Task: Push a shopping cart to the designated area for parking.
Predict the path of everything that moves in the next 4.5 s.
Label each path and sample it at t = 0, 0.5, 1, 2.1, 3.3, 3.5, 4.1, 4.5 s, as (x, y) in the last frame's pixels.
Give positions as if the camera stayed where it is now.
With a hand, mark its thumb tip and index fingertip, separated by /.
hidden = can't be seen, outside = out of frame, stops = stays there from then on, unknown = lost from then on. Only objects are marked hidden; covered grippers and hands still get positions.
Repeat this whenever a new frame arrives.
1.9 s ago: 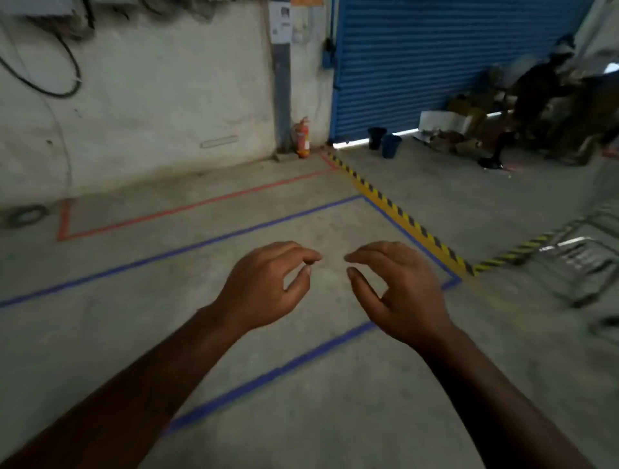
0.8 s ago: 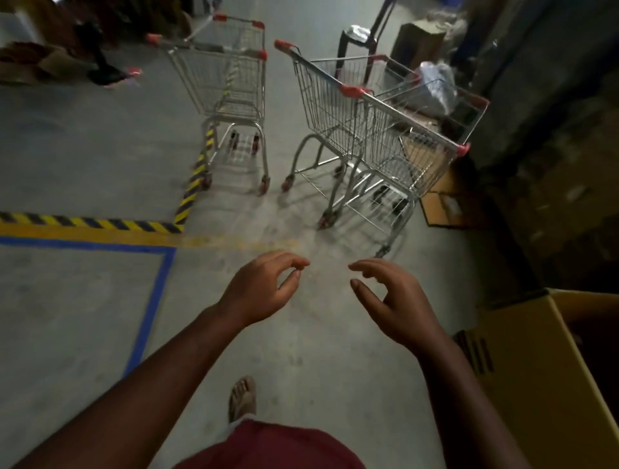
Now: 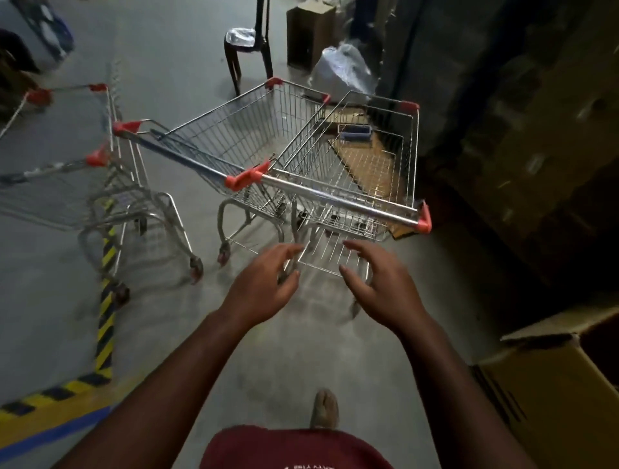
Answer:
metal shopping cart with one red front corner: (353, 179) (359, 182) (369, 192) (405, 271) outside outside outside outside
left hand: (296, 274)/(301, 249) (308, 193)/(304, 182) (324, 213)/(314, 210) (416, 452)/(394, 422) unknown
right hand: (342, 266)/(344, 240) (338, 198)/(361, 199) (356, 224)/(382, 242) outside unknown

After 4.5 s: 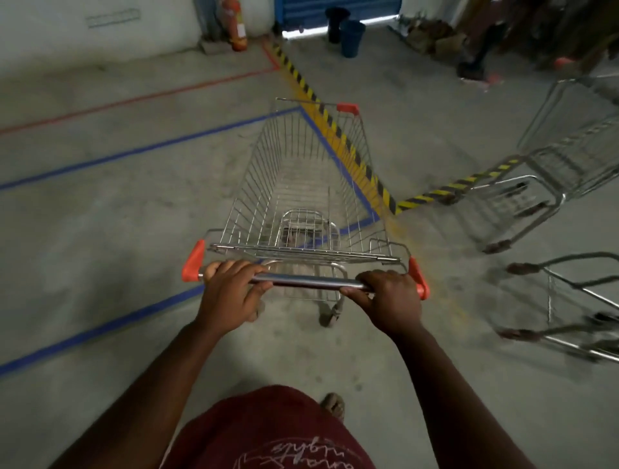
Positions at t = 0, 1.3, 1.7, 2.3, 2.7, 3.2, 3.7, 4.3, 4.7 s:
metal shopping cart with one red front corner: (305, 198) (368, 61) (374, 52) (372, 49) (373, 51) (374, 50) (375, 50) (377, 52) (376, 55)
left hand: (268, 281)/(263, 272) (365, 109)/(355, 111) (375, 103)/(365, 105) (378, 96)/(366, 101) (375, 100)/(365, 101) (377, 98)/(366, 102) (378, 98)/(361, 100) (373, 102)/(358, 106) (371, 109)/(358, 110)
right hand: (345, 284)/(363, 284) (409, 103)/(410, 108) (415, 93)/(413, 99) (414, 89)/(412, 94) (414, 89)/(412, 93) (416, 84)/(414, 90) (418, 81)/(413, 88) (421, 85)/(417, 94) (421, 90)/(419, 97)

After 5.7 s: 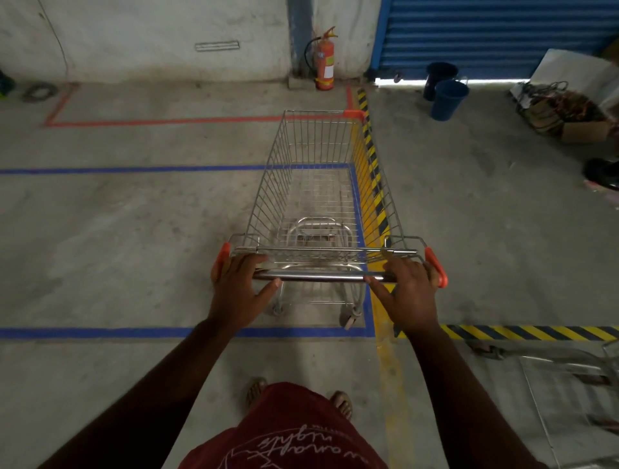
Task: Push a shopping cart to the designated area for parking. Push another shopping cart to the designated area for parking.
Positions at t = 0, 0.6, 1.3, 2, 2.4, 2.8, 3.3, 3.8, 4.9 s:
metal shopping cart with one red front corner: (324, 205) (322, 248) stops
left hand: (276, 279)/(268, 261) (361, 295)/(370, 291) outside outside outside outside outside outside outside
right hand: (371, 277)/(383, 259) (416, 313)/(418, 304) outside outside outside outside unknown

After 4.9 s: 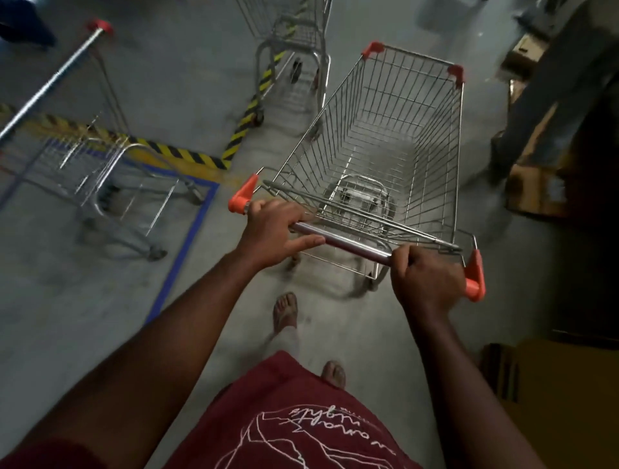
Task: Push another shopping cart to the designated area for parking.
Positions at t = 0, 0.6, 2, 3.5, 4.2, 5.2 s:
metal shopping cart with two red front corners: (377, 169) (347, 264) outside outside outside outside
left hand: (322, 234)/(305, 224) (303, 405)/(278, 374) outside outside outside outside
right hand: (410, 249)/(410, 269) (408, 395)/(408, 406) outside outside outside outside

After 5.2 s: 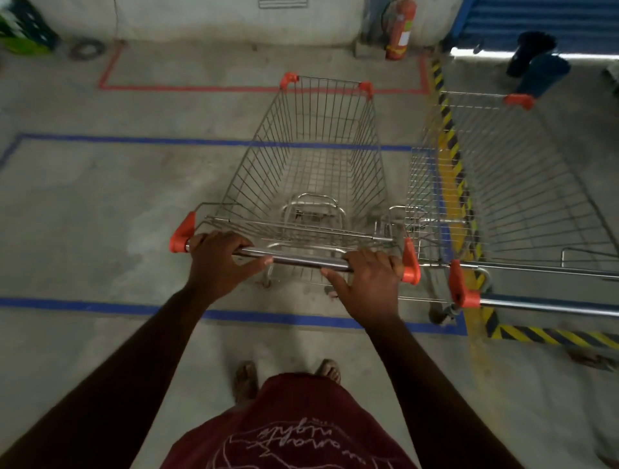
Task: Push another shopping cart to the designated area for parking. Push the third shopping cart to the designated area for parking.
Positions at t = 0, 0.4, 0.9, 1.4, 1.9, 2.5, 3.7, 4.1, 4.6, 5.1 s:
metal shopping cart with two red front corners: (311, 179) (326, 183) (333, 186) (338, 192) (320, 206) (129, 287) stops
left hand: (268, 258)/(248, 252) (280, 269)/(258, 264) (288, 278)/(266, 272) (300, 283)/(277, 276) (271, 271)/(267, 259) outside outside outside outside outside
right hand: (327, 268)/(346, 264) (339, 279)/(358, 274) (349, 288)/(367, 283) (360, 289)/(378, 282) (343, 285)/(347, 272) (22, 369)/(21, 367) outside outside outside outside

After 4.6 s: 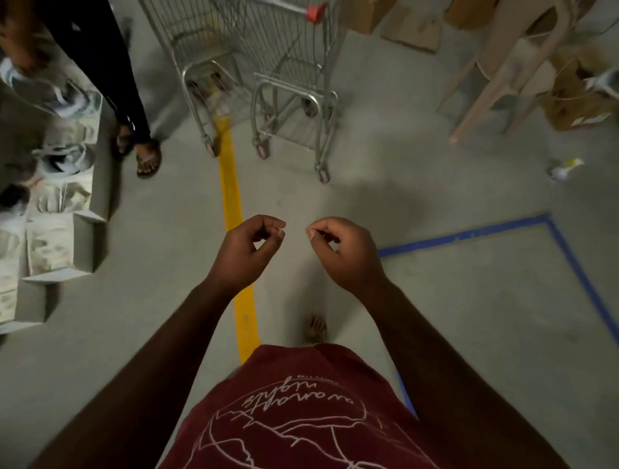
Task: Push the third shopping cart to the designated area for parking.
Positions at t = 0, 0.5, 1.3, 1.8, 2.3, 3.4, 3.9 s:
metal shopping cart with white handle sleeve: (285, 73) (285, 73) outside outside outside (433, 123) (516, 206)
left hand: (280, 232)/(283, 227) (263, 70)/(266, 66) outside outside (240, 21)/(249, 17) (333, 140)/(346, 126) (396, 209)/(408, 187)
right hand: (316, 231)/(311, 232) (286, 68)/(284, 71) outside/(273, 3) outside/(265, 11) (247, 13)/(260, 38) (345, 159)/(348, 193) (412, 242)/(412, 279)

